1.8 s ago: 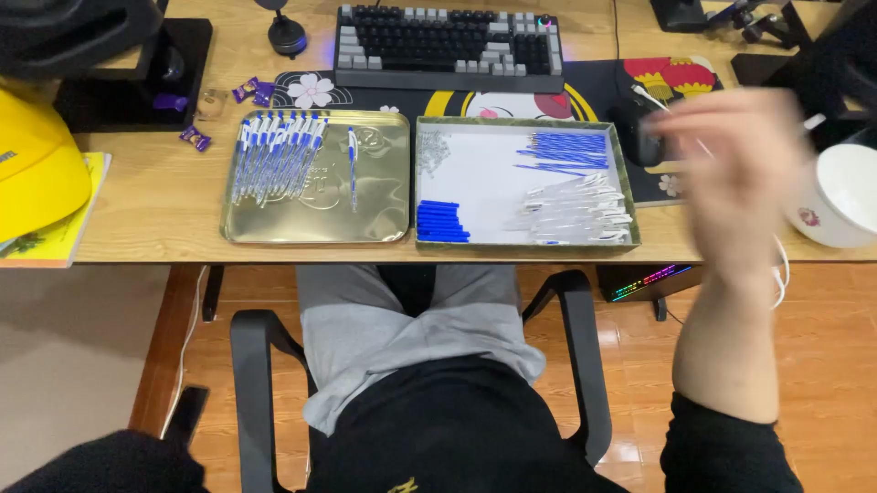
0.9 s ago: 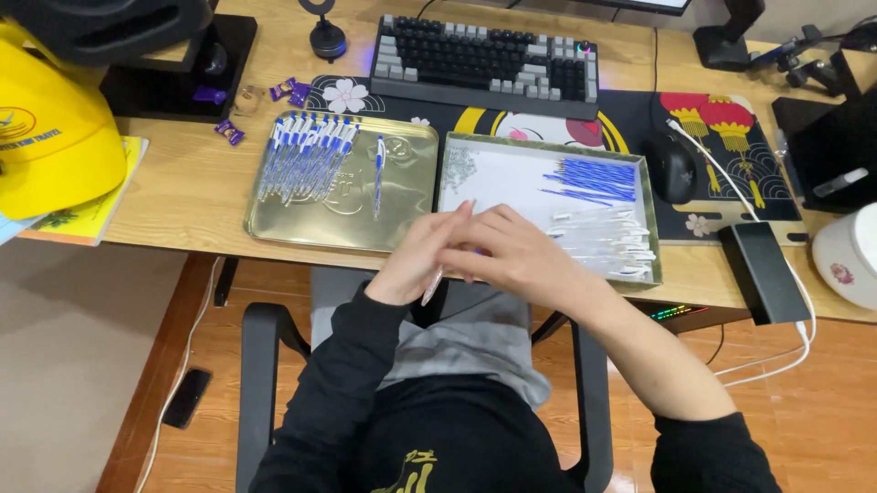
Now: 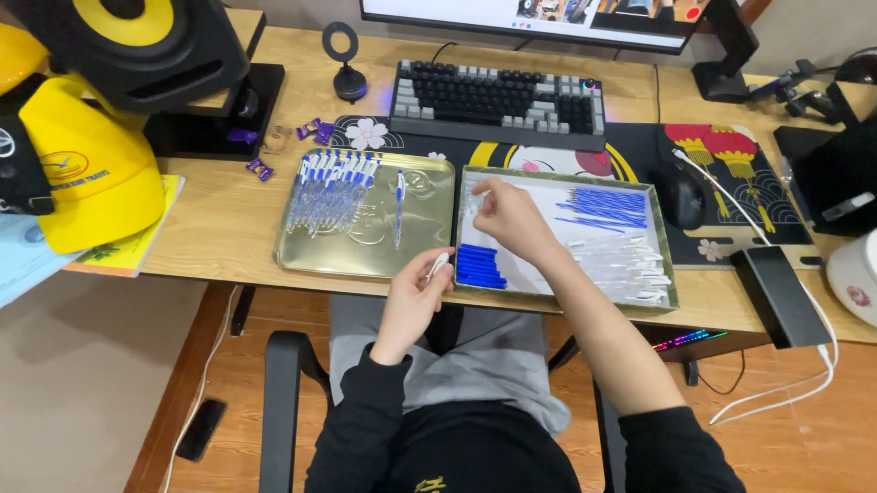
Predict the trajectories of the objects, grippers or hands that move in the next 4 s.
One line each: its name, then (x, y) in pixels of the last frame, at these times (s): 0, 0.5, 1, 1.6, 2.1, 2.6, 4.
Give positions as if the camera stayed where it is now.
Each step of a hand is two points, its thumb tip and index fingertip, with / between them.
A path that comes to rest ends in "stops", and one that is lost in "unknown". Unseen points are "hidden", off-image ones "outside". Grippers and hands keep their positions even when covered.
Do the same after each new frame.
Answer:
clear pen barrel with white clip: (436, 270) (468, 284) (468, 279) (464, 279) (464, 278) (466, 267) (457, 264)
blue ink refill: hidden hidden hidden hidden (588, 212) (565, 248) (499, 225)
left hand: (447, 267)/(453, 251) (483, 283)/(487, 272) (483, 280)/(482, 260) (479, 279)/(477, 268) (477, 280)/(478, 269) (467, 277)/(466, 264) (460, 274)/(458, 256)
right hand: (481, 221)/(476, 198) (488, 272)/(486, 261) (484, 268)/(479, 253) (562, 219)/(565, 221) (594, 191)/(601, 184) (564, 214)/(555, 209) (493, 242)/(486, 236)

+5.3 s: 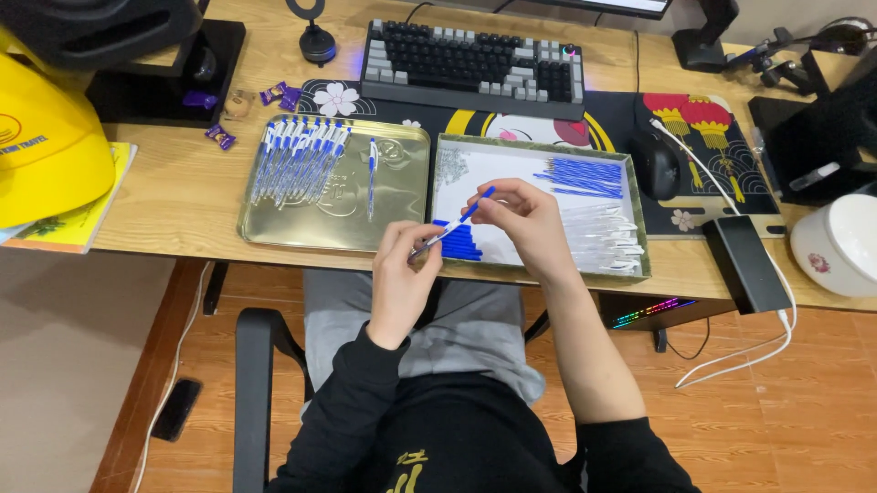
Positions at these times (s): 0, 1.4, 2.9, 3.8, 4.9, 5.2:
clear pen barrel with white clip: (434, 240) (444, 239) (449, 229) (465, 232) (473, 233) (473, 236)
blue pen plunger: (477, 204) (468, 222) hidden (491, 223) (504, 228) (506, 231)
left hand: (437, 247)/(440, 232) (442, 246)/(450, 232) (442, 243)/(443, 222) (460, 244)/(451, 225) (472, 242)/(457, 220) (472, 244)/(452, 204)
right hand: (479, 202)/(477, 189) (469, 212)/(468, 213) (476, 255)/(468, 216) (494, 269)/(497, 226) (497, 272)/(501, 228) (498, 274)/(513, 227)

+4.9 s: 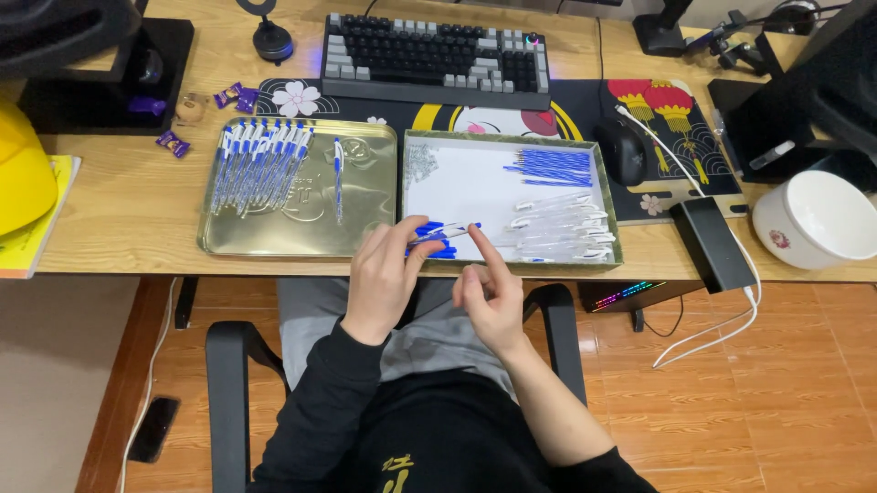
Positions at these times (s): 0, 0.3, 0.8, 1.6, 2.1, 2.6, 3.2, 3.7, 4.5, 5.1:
clear pen barrel with white clip: (440, 234) (440, 237) (438, 233) (369, 185) (312, 144) hidden hidden (306, 171) stops
blue pen plunger: (474, 226) (476, 228) (468, 224) (382, 162) hidden hidden hidden hidden hidden hidden
clear pen barrel with white clip: hidden hidden hidden hidden hidden hidden (548, 202) (501, 201) (375, 222) (384, 217)
left hand: (442, 242)/(425, 220) (442, 244)/(418, 204) (434, 242)/(422, 233) (358, 206)/(363, 193) (321, 163)/(321, 166) (336, 171)/(320, 153) (365, 165)/(323, 138) (450, 225)/(443, 192) (390, 226)/(387, 199) (396, 224)/(385, 200)
right hand: (470, 270)/(471, 225) (471, 272)/(484, 223) (425, 309)/(420, 325) (422, 307)/(414, 324) (423, 306)/(417, 325) (529, 204)/(526, 207) (544, 207)/(544, 201) (492, 204)/(483, 195) (430, 223)/(427, 218) (427, 187)/(418, 182)

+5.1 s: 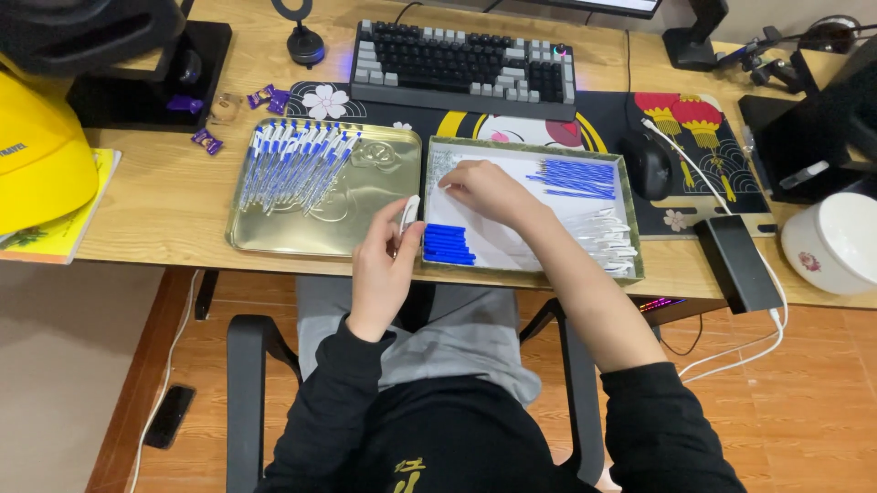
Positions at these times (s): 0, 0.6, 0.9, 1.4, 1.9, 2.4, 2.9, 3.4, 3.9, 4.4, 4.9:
clear pen barrel with white clip: (407, 219) (418, 221) (422, 224) (420, 226) (422, 234) (422, 234) (424, 233) (421, 231) (411, 230) (411, 234) (422, 234)
blue ink refill: hidden hidden hidden hidden hidden hidden hidden hidden (567, 164) (555, 131) (493, 172)
left hand: (418, 226)/(408, 202) (426, 228)/(425, 212) (428, 229)/(431, 217) (428, 228)/(434, 212) (440, 234)/(438, 221) (435, 237)/(429, 223) (436, 237)/(433, 221) (432, 234)/(431, 220) (423, 234)/(423, 213) (425, 232)/(431, 216) (434, 234)/(435, 221)
right hand: (448, 191)/(440, 185) (452, 201)/(454, 200) (456, 209)/(452, 208) (465, 193)/(449, 182) (445, 228)/(435, 202) (471, 198)/(467, 187) (560, 192)/(561, 187) (557, 187)/(560, 180) (559, 149)/(552, 138) (535, 162)/(525, 154) (464, 202)/(465, 187)

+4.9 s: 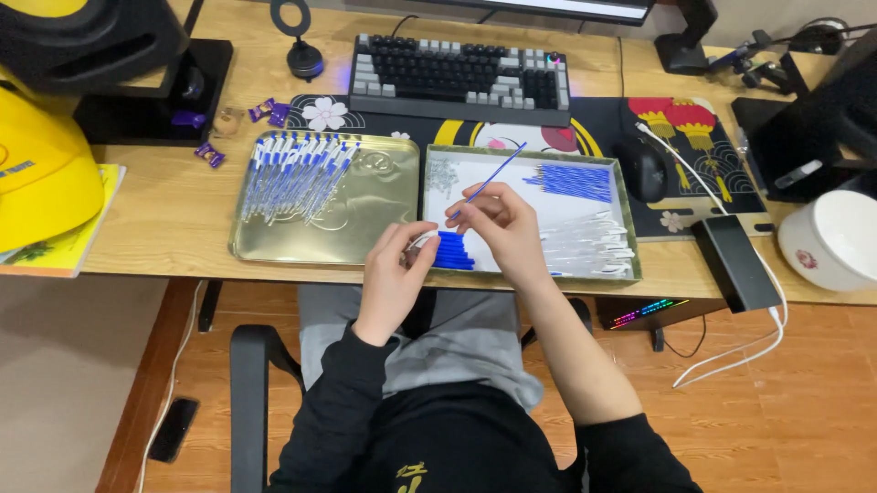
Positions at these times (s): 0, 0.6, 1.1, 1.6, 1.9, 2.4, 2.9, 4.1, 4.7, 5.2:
blue ink refill: (491, 178) (487, 192) (480, 192) (462, 199) hidden hidden hidden hidden hidden hidden
left hand: (435, 240)/(435, 227) (439, 240)/(439, 227) (439, 239)/(437, 227) (437, 238)/(437, 228) (427, 241)/(427, 229) (425, 240)/(425, 228) (425, 244)/(428, 233) (420, 250)/(428, 229) stops
right hand: (463, 208)/(463, 193) (455, 213)/(452, 208) (453, 218)/(448, 211) (443, 227)/(433, 222) (520, 199)/(505, 175) (639, 170)/(656, 147) (633, 161)/(646, 142) (627, 187)/(640, 158) (626, 187)/(635, 162) (625, 188)/(634, 164)

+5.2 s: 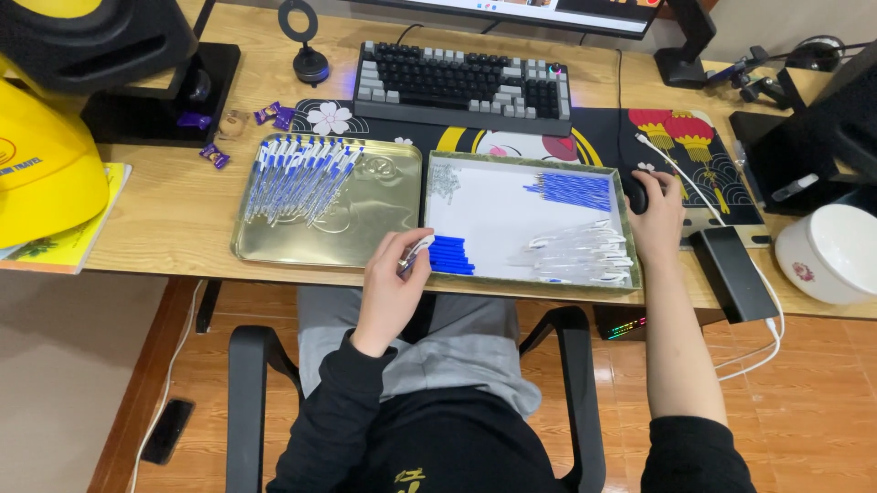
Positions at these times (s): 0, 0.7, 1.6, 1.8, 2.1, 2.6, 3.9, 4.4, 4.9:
clear pen barrel with white clip: (417, 251) (443, 224) (417, 245) (415, 252) (426, 260) (408, 277) (415, 291) (423, 291) (424, 295)
blue pen plunger: hidden hidden (451, 236) (449, 234) (455, 246) hidden (444, 277) (452, 279) (454, 280)
black computer mouse: (641, 192) (656, 175) (641, 202) (641, 202) (641, 202) (654, 176) (648, 184) stops
left hand: (424, 254)/(433, 233) (434, 188)/(431, 170) (426, 241)/(427, 228) (429, 244)/(431, 232) (446, 253)/(454, 245) (424, 270)/(431, 266) (436, 283)/(443, 277) (442, 287)/(449, 282) (441, 289)/(450, 284)
right hand: (625, 198)/(634, 174) (639, 176)/(660, 147) (461, 241)/(458, 236) (456, 243)/(448, 233) (457, 253)/(450, 244) (641, 162)/(662, 149) (637, 192)/(662, 168) (638, 192)/(656, 173) (639, 191)/(665, 166)

